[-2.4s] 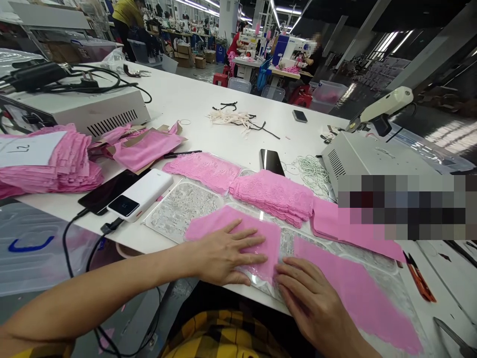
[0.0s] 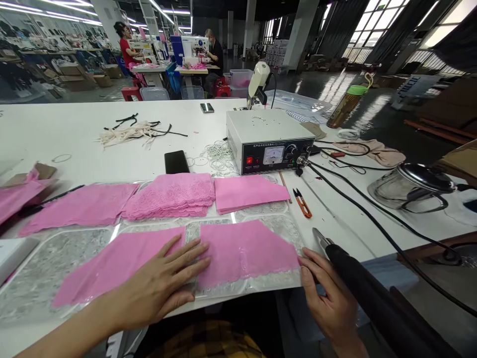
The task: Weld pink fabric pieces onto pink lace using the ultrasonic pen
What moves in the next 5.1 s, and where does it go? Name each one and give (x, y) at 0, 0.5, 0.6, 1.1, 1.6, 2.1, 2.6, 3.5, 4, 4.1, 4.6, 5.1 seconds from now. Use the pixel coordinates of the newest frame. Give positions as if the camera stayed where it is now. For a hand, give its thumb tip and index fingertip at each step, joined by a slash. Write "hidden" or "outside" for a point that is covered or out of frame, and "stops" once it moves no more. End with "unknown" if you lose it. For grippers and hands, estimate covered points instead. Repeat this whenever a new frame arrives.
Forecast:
black ultrasonic welding pen: (376, 303) (362, 305) (368, 306) (439, 297) (444, 303) (432, 301) (426, 299) (432, 293) (425, 290) (426, 291) (445, 294) (458, 300)
left hand: (196, 294)/(215, 259) (260, 274)/(279, 260) (260, 277)/(278, 261) (256, 277)/(275, 265) (257, 278)/(272, 264) (258, 279)/(273, 265) (258, 280)/(273, 264) (258, 281)/(273, 265) (258, 281)/(272, 266) (258, 281)/(272, 266) (257, 281)/(274, 267) (259, 287)/(273, 268)
right hand: (304, 270)/(298, 261) (343, 269)/(351, 248) (328, 268)/(361, 254) (381, 260)/(414, 249) (455, 294)/(445, 280) (448, 309)/(421, 282) (432, 304)/(414, 277) (428, 301)/(409, 271) (416, 286)/(400, 270) (415, 286)/(399, 268) (414, 279)/(396, 256) outside/(454, 262)

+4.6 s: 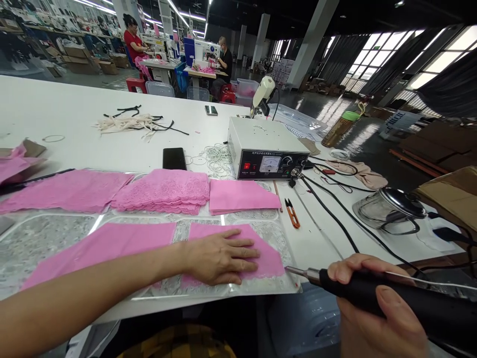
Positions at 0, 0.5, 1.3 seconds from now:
black ultrasonic welding pen: (408, 302) (420, 309) (399, 299)
left hand: (242, 284)/(259, 272) (243, 290)/(258, 272) (202, 300)/(228, 271)
right hand: (385, 289)/(371, 267) (466, 312)/(420, 278) (419, 308)/(384, 277)

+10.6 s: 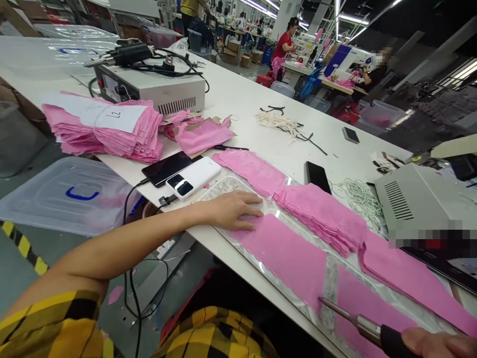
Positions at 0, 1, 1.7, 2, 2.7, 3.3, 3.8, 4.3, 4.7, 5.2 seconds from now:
black ultrasonic welding pen: hidden hidden (304, 250) (303, 249) (390, 247) (392, 238) (382, 234) (380, 233) (376, 232) (379, 236)
left hand: (256, 230)/(263, 220) (255, 230)/(261, 219) (257, 230)/(262, 220) (256, 232)/(262, 220) (243, 233)/(251, 231) (268, 250)/(272, 233) (268, 251)/(272, 232) (267, 252)/(272, 233) (268, 252)/(272, 233) (247, 241)/(258, 229)

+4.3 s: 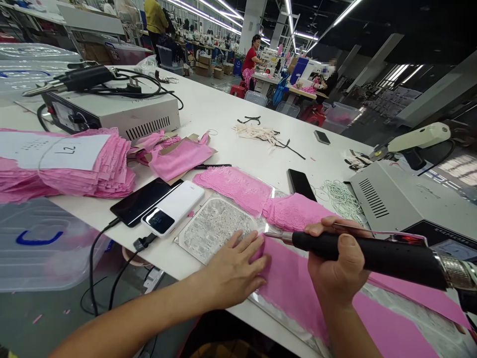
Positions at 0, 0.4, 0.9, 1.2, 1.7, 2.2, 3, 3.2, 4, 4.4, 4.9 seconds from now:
black ultrasonic welding pen: (373, 256) (368, 254) (372, 259) (360, 258) (353, 257) (346, 259) (331, 258) (326, 260) (312, 258) (314, 267) (320, 262)
left hand: (265, 280)/(267, 256) (266, 281)/(267, 257) (242, 277)/(251, 258) (231, 287)/(239, 268) (230, 290)/(239, 269) (229, 294)/(239, 274) (231, 296)/(237, 274) (230, 296)/(236, 275) (228, 298)/(236, 275) (219, 299)/(231, 284) (217, 297)/(232, 282)
right hand: (340, 234)/(337, 225) (332, 233)/(334, 233) (341, 238)/(340, 234) (331, 240)/(329, 233) (323, 240)/(326, 240) (320, 243)/(319, 235) (314, 243)/(315, 240) (311, 244)/(310, 238) (289, 242)/(292, 239) (295, 251)/(290, 241) (292, 246)/(292, 240)

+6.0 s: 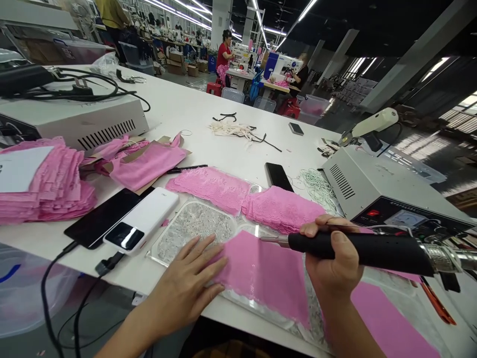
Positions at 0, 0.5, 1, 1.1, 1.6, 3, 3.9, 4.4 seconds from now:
black ultrasonic welding pen: (364, 250) (378, 250) (429, 281) (420, 280) (421, 279) (454, 282) (452, 285) (458, 299)
left hand: (219, 279)/(230, 260) (218, 278)/(229, 260) (248, 268)/(255, 251) (255, 269)/(258, 248) stops
right hand: (333, 232)/(331, 226) (347, 230)/(346, 226) (399, 262)/(393, 253) (398, 263)/(393, 255) (399, 262)/(394, 251) (412, 258)/(405, 252) (412, 262)/(408, 257) (427, 281)/(414, 270)

